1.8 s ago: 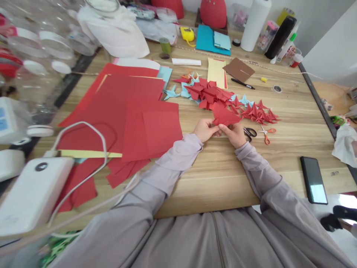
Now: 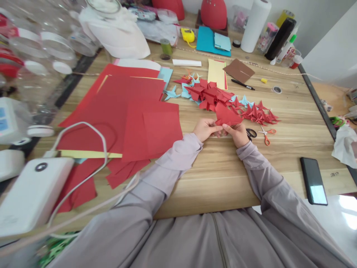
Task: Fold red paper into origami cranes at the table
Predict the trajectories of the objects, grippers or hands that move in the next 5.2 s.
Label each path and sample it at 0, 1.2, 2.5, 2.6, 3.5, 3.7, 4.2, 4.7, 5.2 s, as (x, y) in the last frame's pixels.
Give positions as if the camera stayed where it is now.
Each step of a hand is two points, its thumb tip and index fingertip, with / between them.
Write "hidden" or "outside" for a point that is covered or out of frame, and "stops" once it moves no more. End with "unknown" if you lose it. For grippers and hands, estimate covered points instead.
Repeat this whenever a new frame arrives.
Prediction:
left hand: (225, 127)/(220, 130) (223, 123)/(218, 128) (222, 119)/(215, 126) (221, 119)/(215, 124) (223, 121)/(217, 127) (224, 124)/(219, 127) (226, 129)/(220, 129) (227, 132)/(220, 134) (228, 132)/(220, 132)
right hand: (223, 125)/(223, 129) (218, 128)/(221, 131) (217, 130)/(220, 133) (217, 130)/(220, 133) (219, 128)/(222, 132) (221, 125)/(227, 129) (224, 123)/(228, 132) (225, 122)/(224, 125) (236, 115)/(233, 132)

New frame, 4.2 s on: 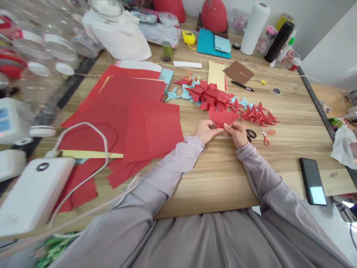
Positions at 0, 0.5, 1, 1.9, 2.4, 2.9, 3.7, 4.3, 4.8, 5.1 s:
left hand: (226, 130)/(220, 129) (227, 133)/(220, 135) (228, 133)/(220, 132) (224, 124)/(218, 128) (223, 122)/(218, 128) (221, 120)/(213, 129) unknown
right hand: (224, 124)/(228, 133) (225, 123)/(224, 126) (236, 116)/(233, 133) (225, 122)/(228, 130) (216, 130)/(221, 131) (216, 130)/(222, 136) (217, 133)/(223, 138) (217, 130)/(219, 139) (215, 131)/(221, 139) (216, 130)/(222, 137)

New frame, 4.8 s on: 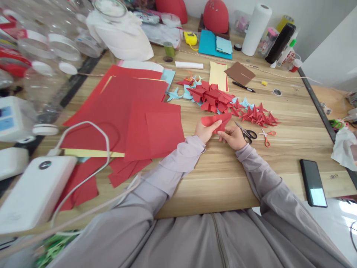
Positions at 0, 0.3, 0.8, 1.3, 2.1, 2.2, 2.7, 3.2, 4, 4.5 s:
folded red origami paper: (219, 121) (218, 121) (225, 115) (221, 115) (224, 125) (224, 125) (225, 125) (226, 124) (221, 129) (220, 133)
left hand: (222, 120)/(221, 122) (213, 113)/(213, 128) (220, 126)/(223, 126) (216, 118)/(213, 117) (219, 120)/(217, 119) (219, 120)/(217, 119) (220, 120)/(218, 118) (221, 121)/(218, 119) (219, 124)/(217, 120) (222, 124)/(221, 124)
right hand: (216, 132)/(222, 140) (217, 130)/(223, 137) (224, 124)/(227, 133) (231, 120)/(231, 126) (225, 126)/(225, 123) (224, 126)/(225, 123) (226, 124)/(226, 122) (226, 125)/(227, 121) (232, 121)/(229, 121) (224, 127)/(226, 127)

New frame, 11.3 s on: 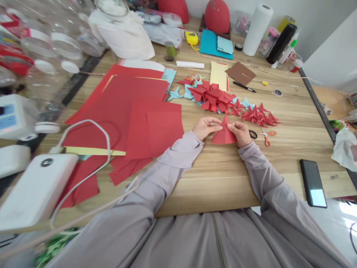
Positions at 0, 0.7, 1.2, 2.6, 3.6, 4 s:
left hand: (224, 129)/(221, 124) (226, 134)/(225, 129) (225, 128)/(219, 128) (217, 115)/(221, 124) (226, 125)/(221, 126) (224, 123)/(220, 123)
right hand: (227, 125)/(228, 130) (223, 130)/(225, 132) (225, 127)/(222, 130) (219, 132)/(222, 138) (218, 130)/(221, 135) (217, 127)/(217, 131)

